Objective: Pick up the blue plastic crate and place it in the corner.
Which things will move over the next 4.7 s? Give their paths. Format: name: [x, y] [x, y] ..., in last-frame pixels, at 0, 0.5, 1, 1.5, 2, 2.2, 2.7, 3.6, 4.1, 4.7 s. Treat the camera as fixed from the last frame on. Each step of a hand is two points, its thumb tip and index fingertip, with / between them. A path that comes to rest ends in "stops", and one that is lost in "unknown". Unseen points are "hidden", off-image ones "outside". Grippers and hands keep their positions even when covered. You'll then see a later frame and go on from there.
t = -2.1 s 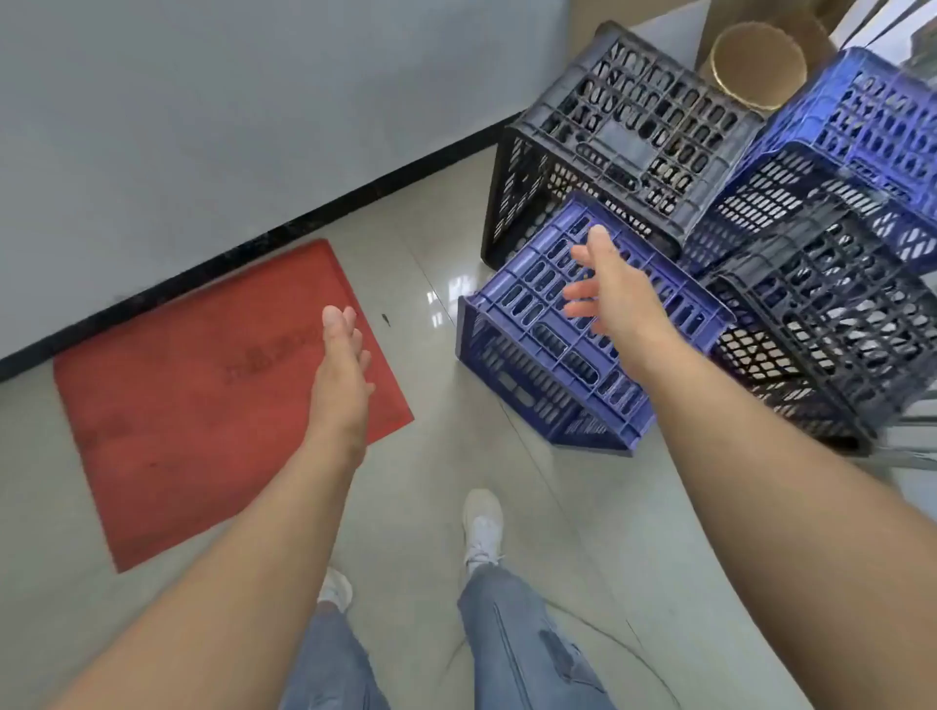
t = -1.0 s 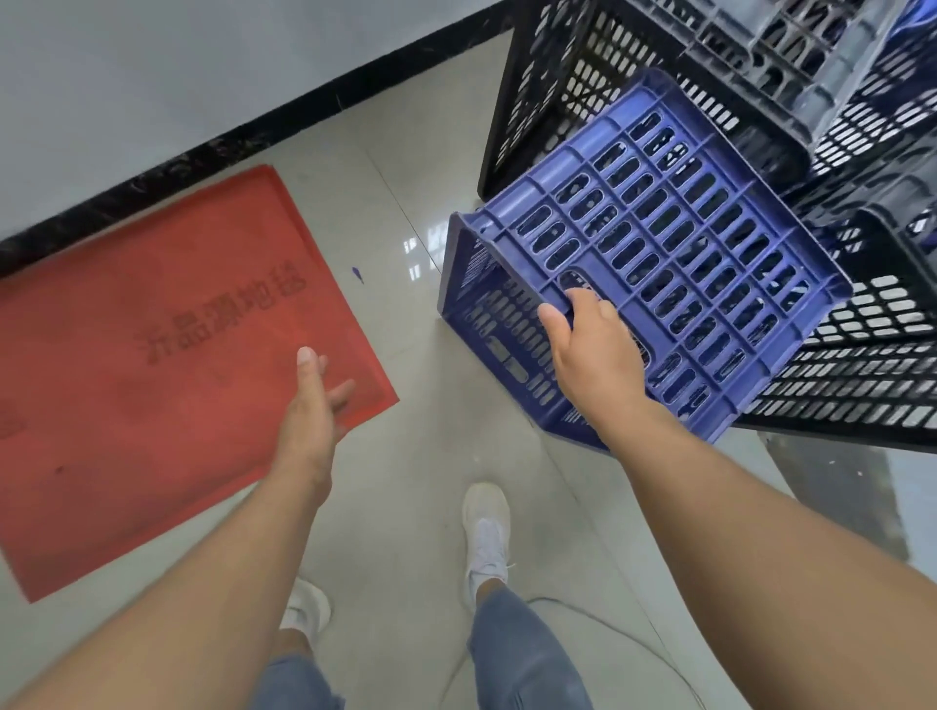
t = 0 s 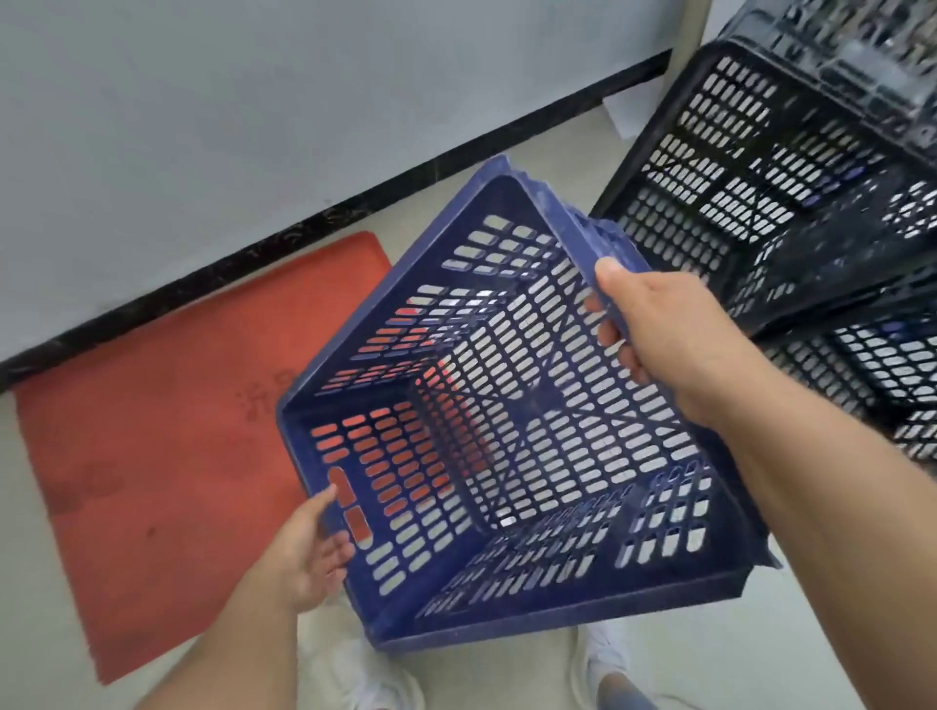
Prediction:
dark blue plastic crate: [527, 417] [509, 422] [343, 421] [132, 484] outside outside outside [9, 672] outside outside
left hand: [343, 495]/[350, 513] [311, 486]/[337, 491] [7, 542]/[80, 542] outside outside outside outside outside outside unknown
right hand: [598, 255]/[586, 320] [482, 251]/[489, 320] [308, 258]/[328, 275] outside/[29, 299] outside outside outside outside outside unknown

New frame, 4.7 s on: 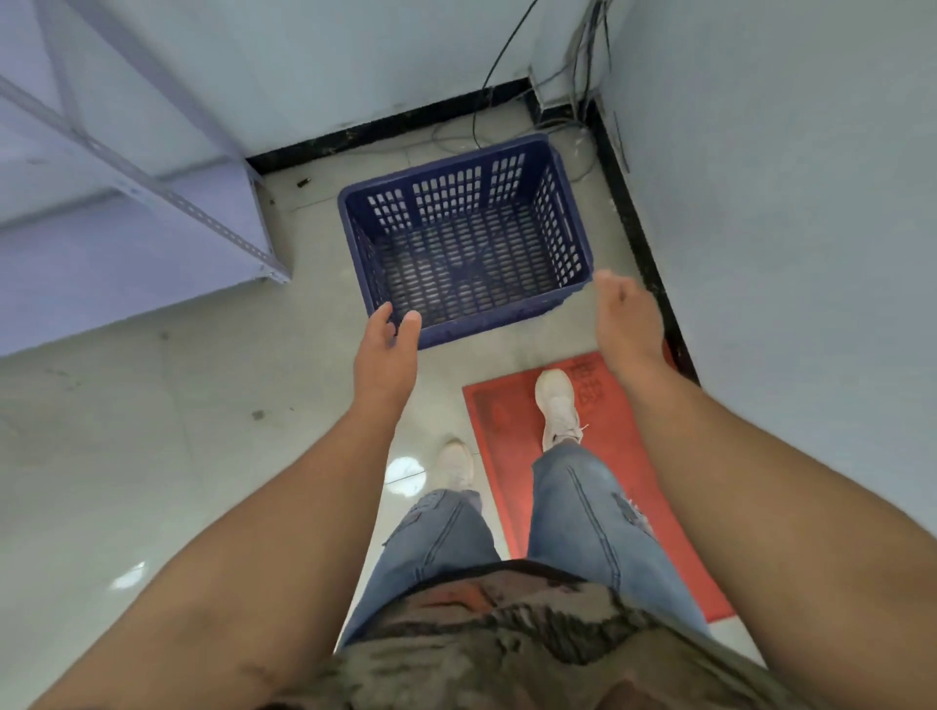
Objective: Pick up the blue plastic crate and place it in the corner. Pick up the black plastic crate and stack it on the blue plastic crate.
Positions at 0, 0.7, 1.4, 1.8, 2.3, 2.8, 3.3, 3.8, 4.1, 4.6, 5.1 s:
black crate with oval logo: outside outside outside outside outside outside outside outside outside [596, 685] [596, 686]
left hand: [412, 311]/[391, 301] [698, 498]/[676, 452] outside outside outside outside outside outside outside outside/[729, 699] outside
right hand: [608, 274]/[591, 301] [909, 701]/[822, 658] outside outside outside outside outside outside outside outside outside

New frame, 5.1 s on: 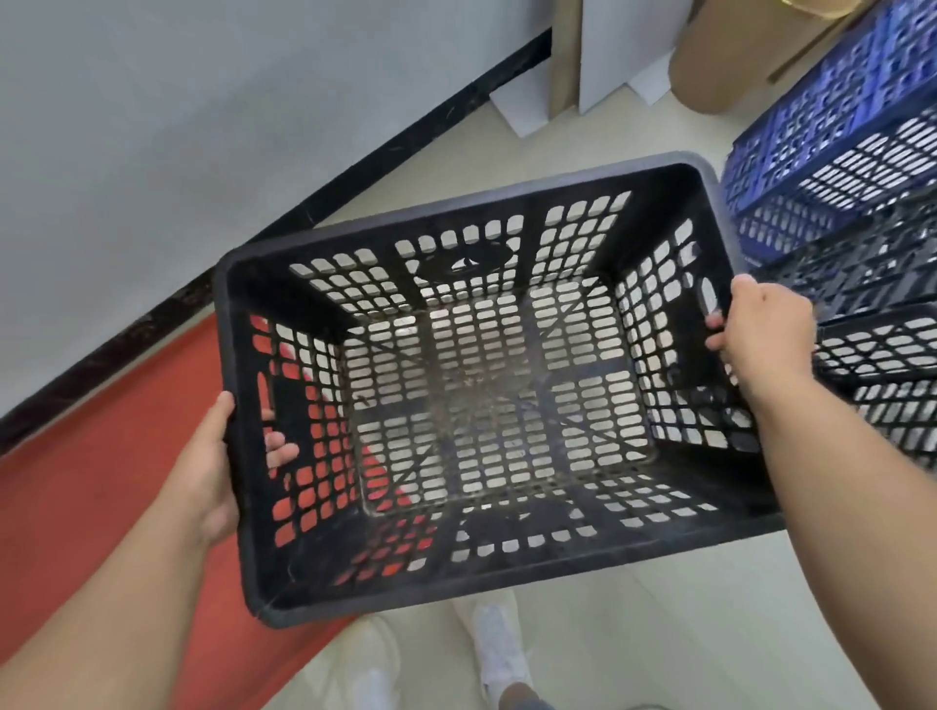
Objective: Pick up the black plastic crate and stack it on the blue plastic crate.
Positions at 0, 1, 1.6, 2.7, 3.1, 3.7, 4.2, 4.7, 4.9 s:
black crate with oval logo: [490, 388] [110, 595] [118, 589] hidden hidden hidden hidden hidden hidden
left hand: [232, 394]/[280, 418] outside outside unknown
right hand: [739, 280]/[708, 309] [213, 438]/[221, 465] [221, 445]/[218, 462] unknown

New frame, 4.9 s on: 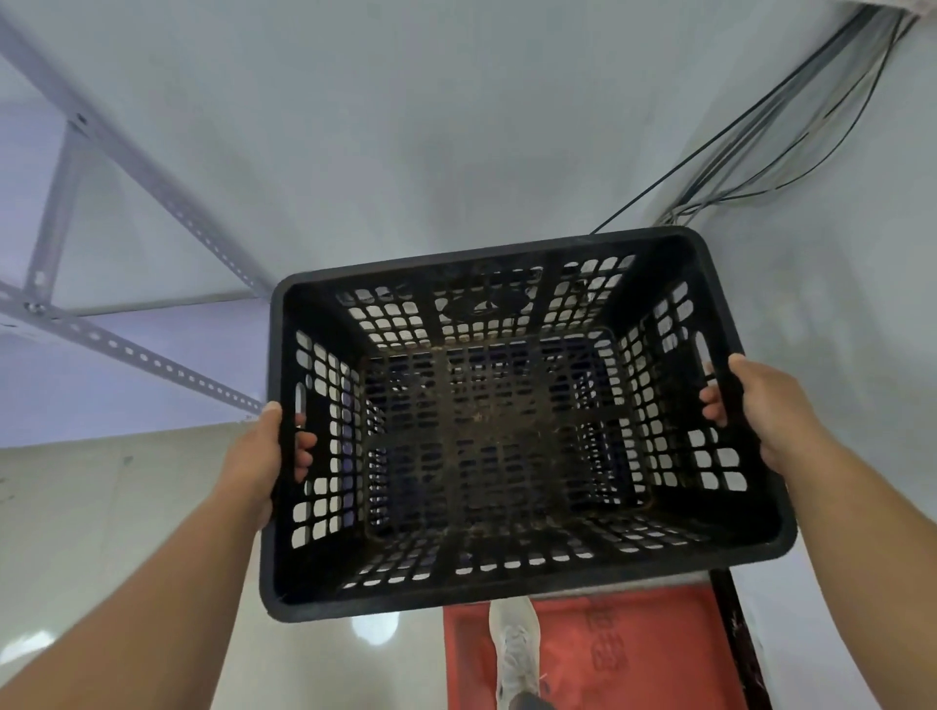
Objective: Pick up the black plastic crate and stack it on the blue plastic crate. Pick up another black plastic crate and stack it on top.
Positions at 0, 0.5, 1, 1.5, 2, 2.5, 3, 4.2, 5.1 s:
black crate with oval logo: [512, 432] [482, 446] [488, 446] [483, 449] [477, 442] [477, 442] [477, 442] hidden hidden
left hand: [276, 399]/[309, 418] [244, 408]/[277, 427] [246, 407]/[281, 427] [233, 407]/[234, 418] [186, 637]/[198, 577] outside outside unknown
right hand: [728, 357]/[700, 372] [700, 380]/[674, 395] [706, 374]/[677, 393] [714, 372]/[700, 395] [708, 642]/[684, 608] outside unknown

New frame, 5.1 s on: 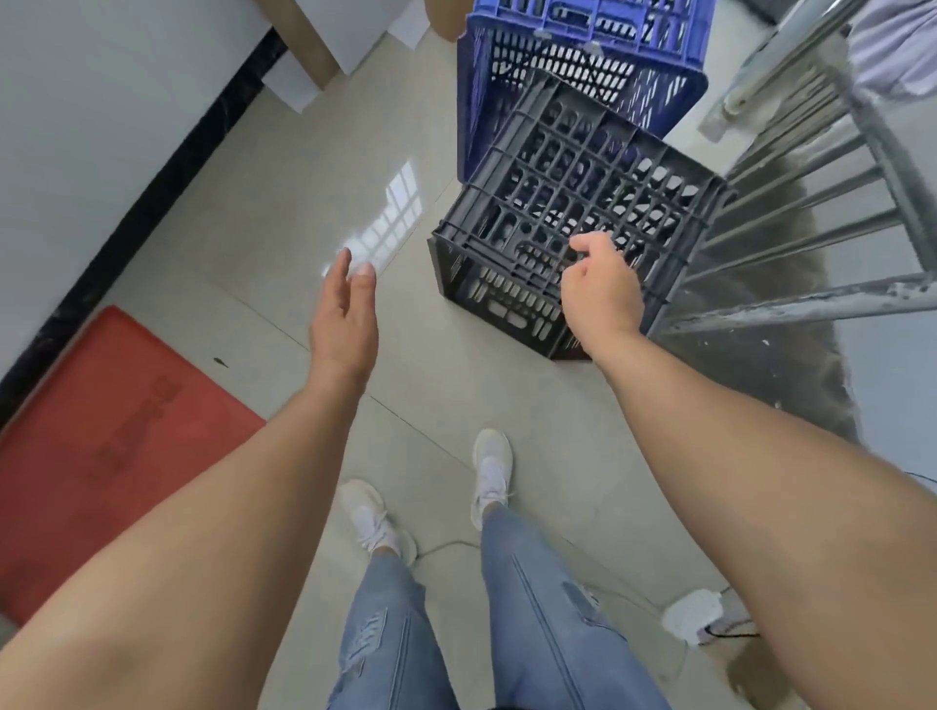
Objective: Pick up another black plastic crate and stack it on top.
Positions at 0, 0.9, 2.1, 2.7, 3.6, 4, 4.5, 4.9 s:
black crate with chipped rim: [574, 220] [578, 220] [263, 386] [280, 374] [33, 526] [45, 520] [48, 519] outside
left hand: [362, 265]/[343, 248] [310, 322]/[303, 313] [77, 472]/[102, 459] [133, 441]/[165, 444] outside outside outside outside
right hand: [592, 265]/[576, 242] [500, 278]/[518, 254] [267, 321]/[265, 334] [310, 291]/[323, 289] [69, 414]/[81, 412] [54, 425]/[63, 437] [59, 426]/[68, 435] outside

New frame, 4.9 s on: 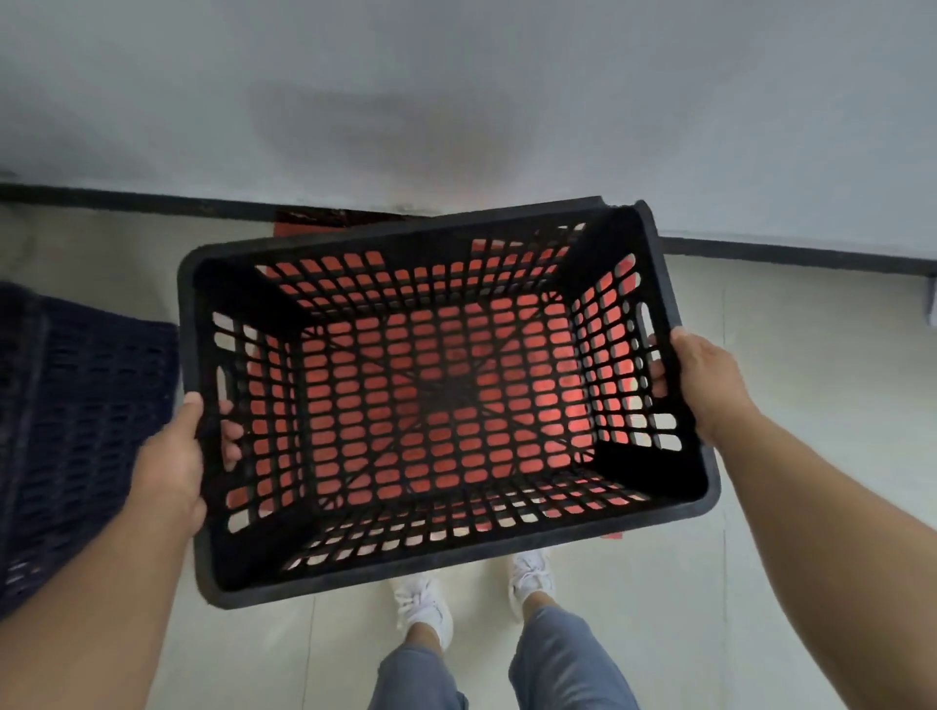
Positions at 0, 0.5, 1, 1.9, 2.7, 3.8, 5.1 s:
black crate with chipped rim: [447, 398] [43, 662] hidden hidden hidden hidden hidden
right hand: [672, 338]/[648, 352] outside/[621, 119] unknown

